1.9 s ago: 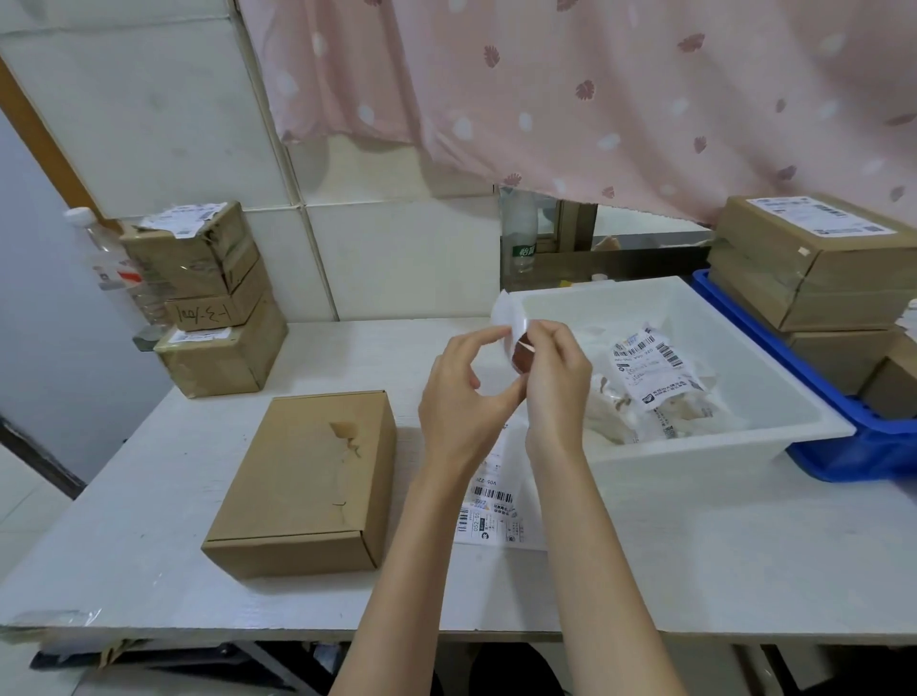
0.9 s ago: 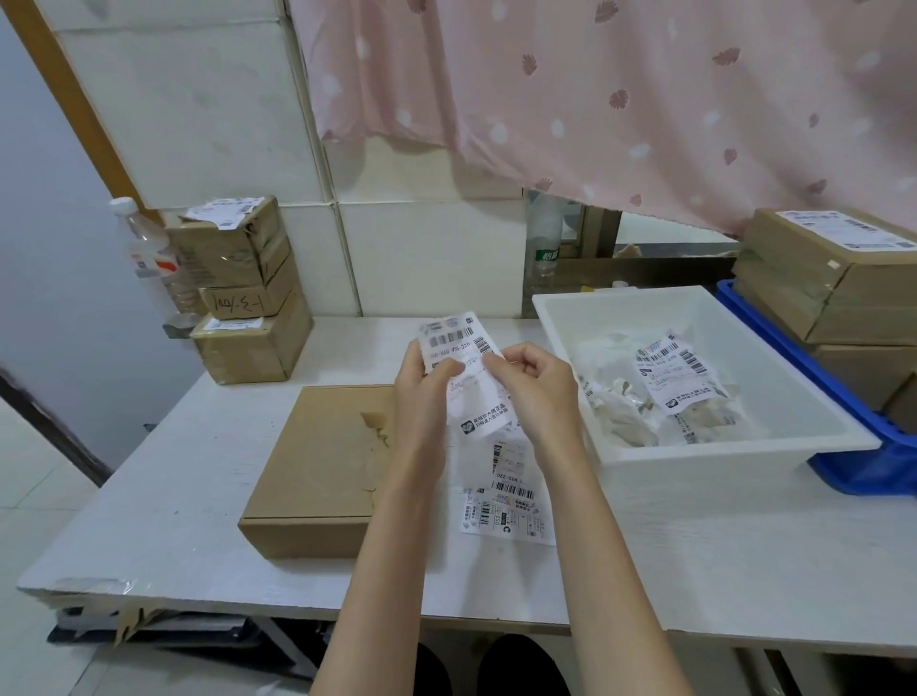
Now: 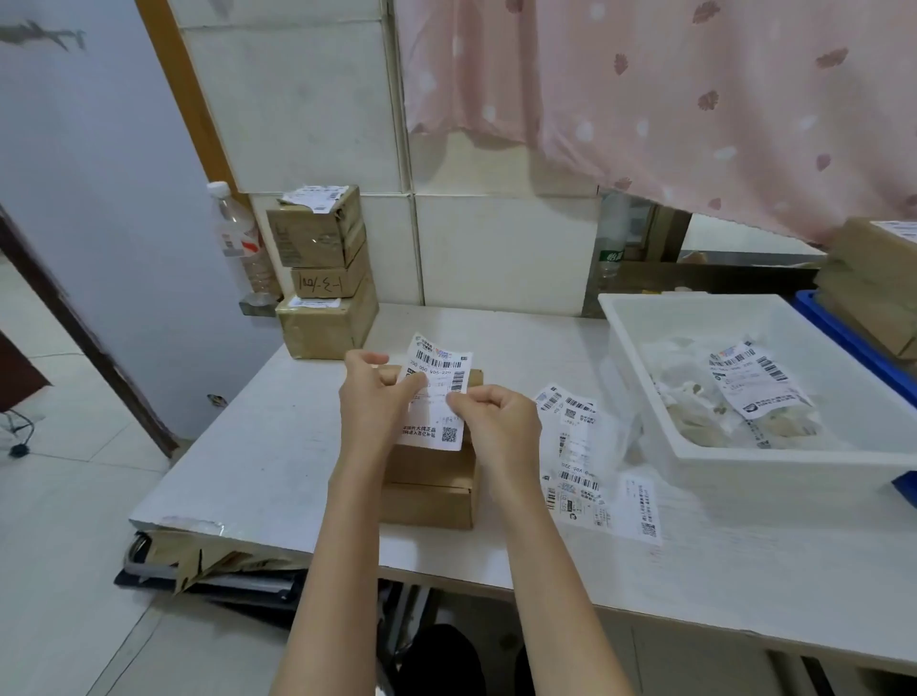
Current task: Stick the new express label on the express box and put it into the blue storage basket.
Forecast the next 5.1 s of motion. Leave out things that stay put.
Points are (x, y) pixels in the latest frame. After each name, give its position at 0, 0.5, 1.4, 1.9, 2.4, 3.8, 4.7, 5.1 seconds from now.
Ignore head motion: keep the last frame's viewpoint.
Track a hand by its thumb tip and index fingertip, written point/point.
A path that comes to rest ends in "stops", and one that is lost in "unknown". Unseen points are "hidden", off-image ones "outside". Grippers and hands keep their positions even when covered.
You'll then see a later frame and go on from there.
new white shipping label: (434, 393) (439, 403) (435, 416) (429, 420) (413, 421) (433, 425) stops
left hand: (422, 376)/(392, 360) (412, 387)/(396, 378) (409, 401)/(395, 393) (411, 405)/(401, 384) (410, 399)/(404, 381) (412, 414)/(397, 382) (435, 448)/(355, 382) (439, 413)/(409, 376)
right hand: (447, 397)/(450, 401) (455, 380)/(455, 394) (450, 408)/(463, 409) (454, 409)/(491, 383) (420, 402)/(400, 381) (453, 404)/(454, 381) (440, 474)/(456, 381) (455, 402)/(450, 375)

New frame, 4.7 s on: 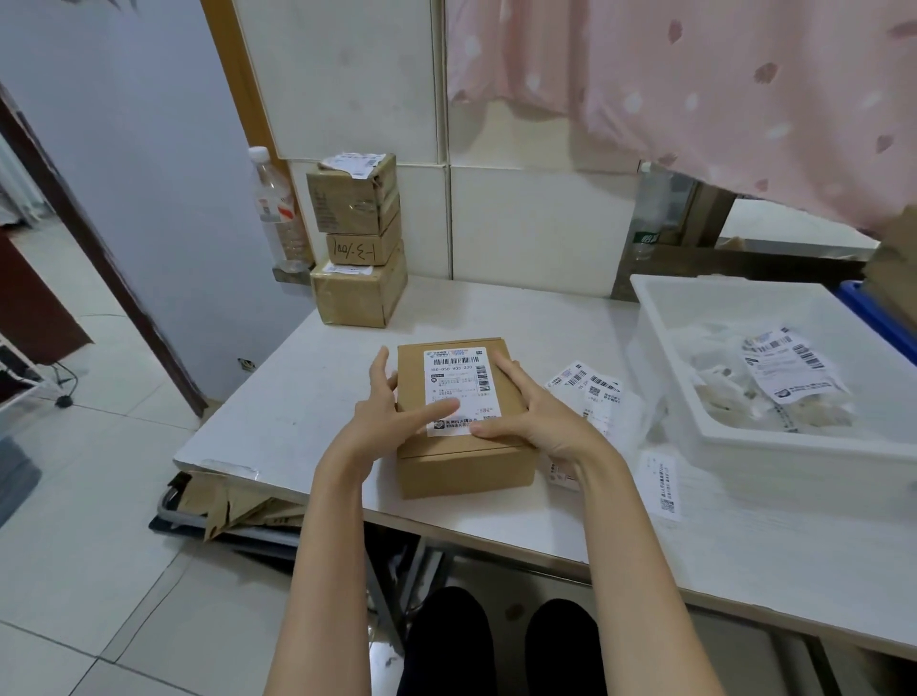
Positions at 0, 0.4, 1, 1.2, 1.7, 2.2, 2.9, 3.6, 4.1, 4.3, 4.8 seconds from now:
new white shipping label: (460, 389) (459, 388) (458, 390) (459, 378) (509, 342) (680, 263) outside outside outside outside outside
flat brown cardboard box: (463, 419) (463, 419) (472, 409) (478, 397) (543, 366) (738, 288) outside outside outside outside outside
left hand: (462, 410)/(386, 346) (466, 379)/(437, 343) (446, 392)/(426, 413) (451, 380)/(428, 402) (506, 354)/(478, 368) (656, 274)/(618, 288) outside outside outside outside outside
right hand: (465, 436)/(484, 350) (482, 370)/(478, 345) (474, 393)/(497, 407) (481, 382)/(505, 395) (537, 338)/(552, 354) (736, 256)/(748, 280) outside outside outside outside outside

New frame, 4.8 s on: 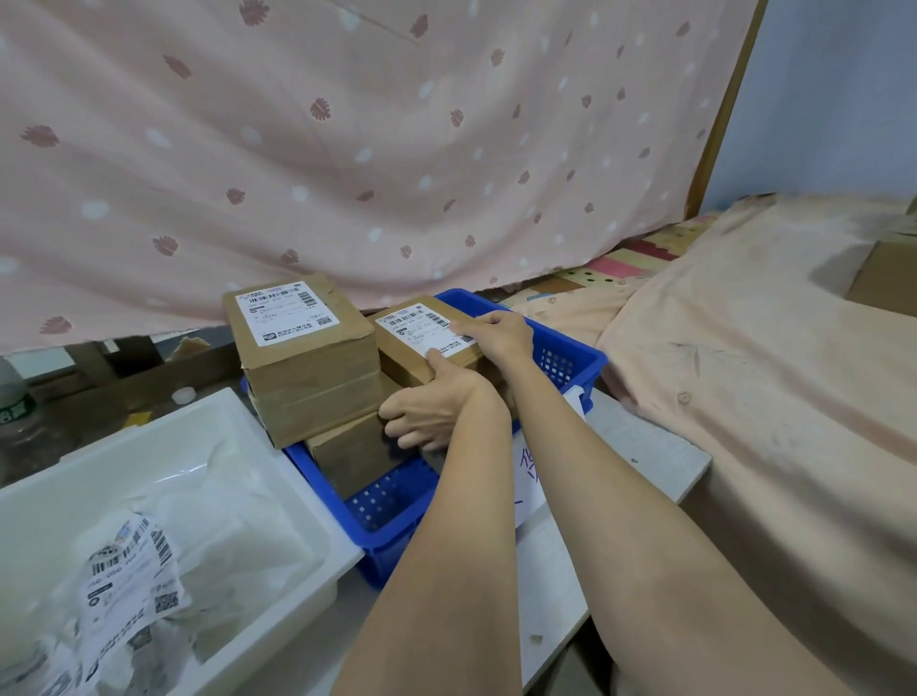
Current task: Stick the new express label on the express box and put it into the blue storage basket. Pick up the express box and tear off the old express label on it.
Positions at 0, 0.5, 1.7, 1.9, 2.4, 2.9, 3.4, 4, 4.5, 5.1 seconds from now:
left hand: (430, 349)/(402, 397) (461, 362)/(420, 408) unknown
right hand: (451, 322)/(466, 330) (480, 304)/(512, 303) unknown

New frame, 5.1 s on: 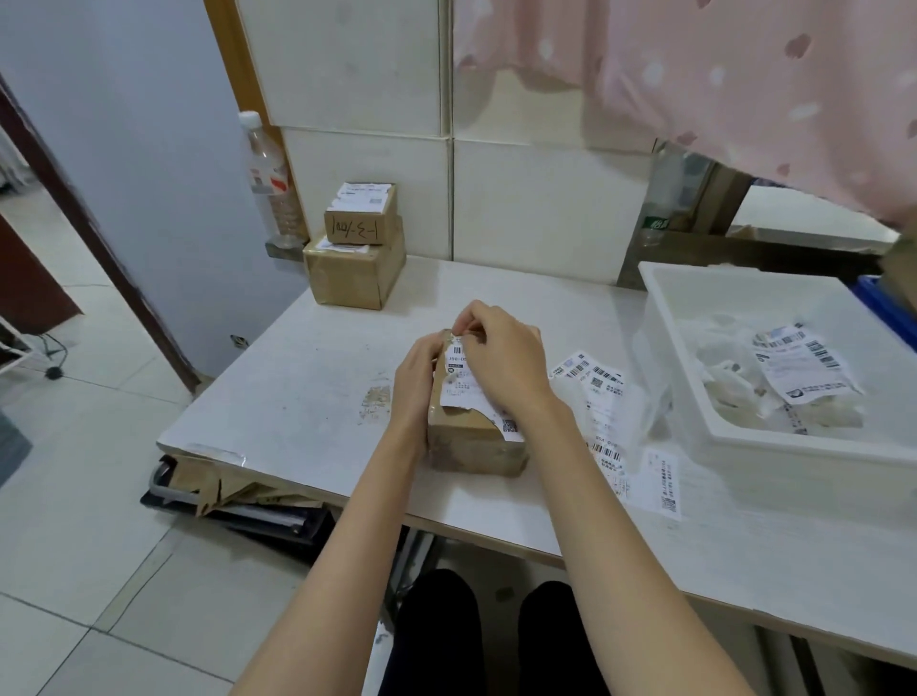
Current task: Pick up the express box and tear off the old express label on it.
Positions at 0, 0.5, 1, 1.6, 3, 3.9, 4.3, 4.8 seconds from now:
right hand: (477, 331)/(456, 332) (464, 328)/(458, 333) (473, 335)/(464, 323) (470, 343)/(476, 307) (496, 339)/(492, 343) (499, 343)/(505, 318) (475, 355)/(442, 352) (475, 352)/(443, 344)

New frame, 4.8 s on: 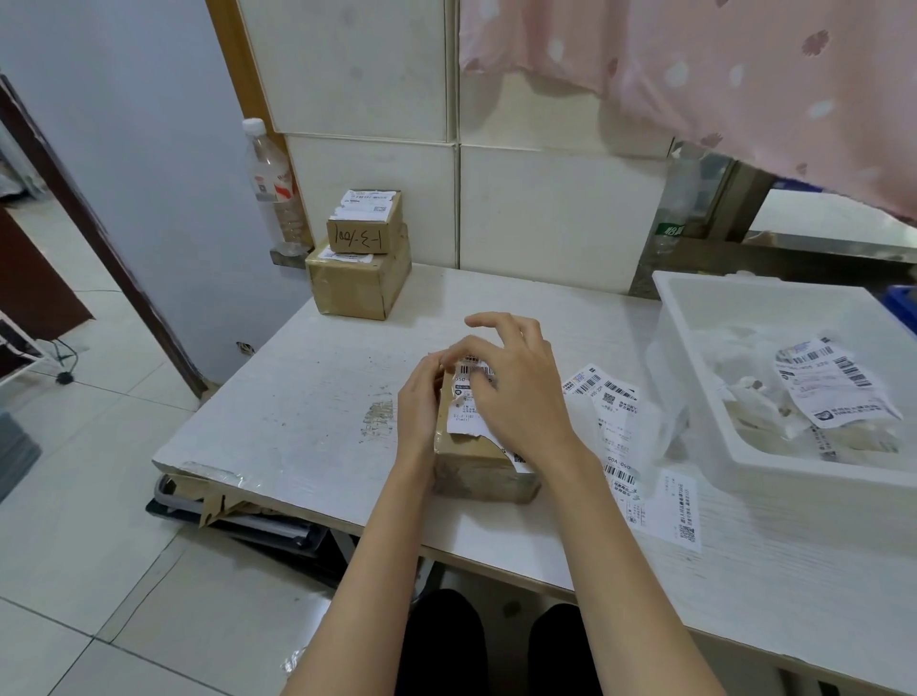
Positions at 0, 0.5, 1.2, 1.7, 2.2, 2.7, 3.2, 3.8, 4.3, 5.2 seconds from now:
old torn shipping label: (467, 403) (472, 410) (477, 403) (491, 387) (489, 389) (486, 390) (483, 388) (484, 391) (487, 379) (494, 381)
left hand: (445, 360)/(467, 369) (447, 361)/(469, 359) (446, 364)/(467, 360) (455, 364)/(473, 364) (446, 360)/(458, 358) stops
right hand: (481, 369)/(448, 360) (486, 365)/(466, 368) (487, 377)/(454, 361) (478, 388)/(459, 380) (512, 371)/(528, 360) (503, 364)/(499, 367) (498, 369)/(500, 330) (493, 367)/(496, 370) (494, 373)/(513, 376) (528, 382)/(534, 382)

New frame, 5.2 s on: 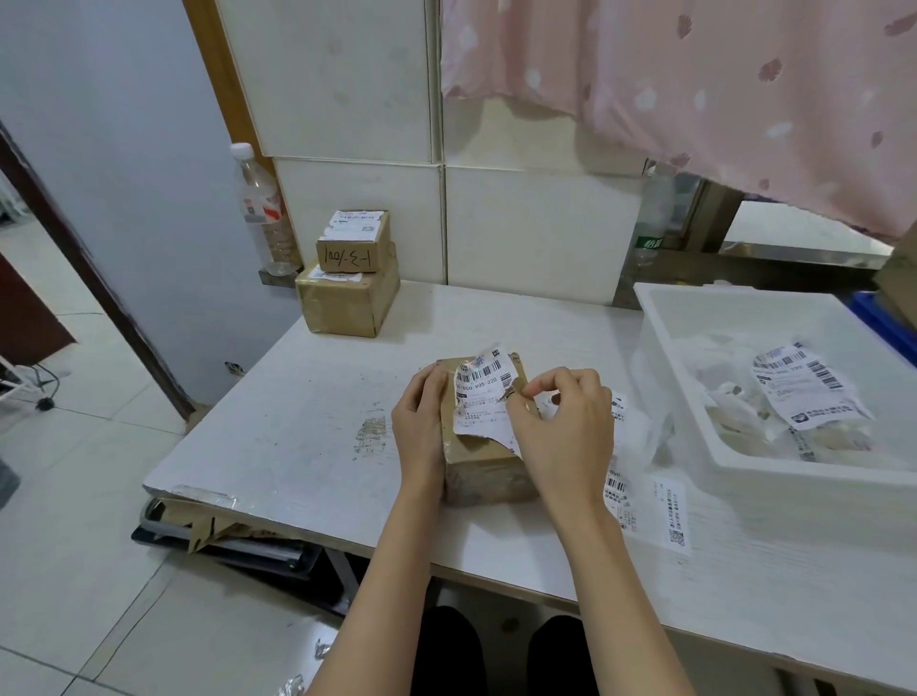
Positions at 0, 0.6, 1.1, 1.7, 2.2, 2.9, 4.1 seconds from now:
right hand: (518, 394)/(523, 395) (502, 392)/(506, 396) (514, 398)/(521, 396) (522, 387)/(517, 391) (510, 395)/(525, 411) (513, 400)/(532, 400) (531, 419)/(533, 426)

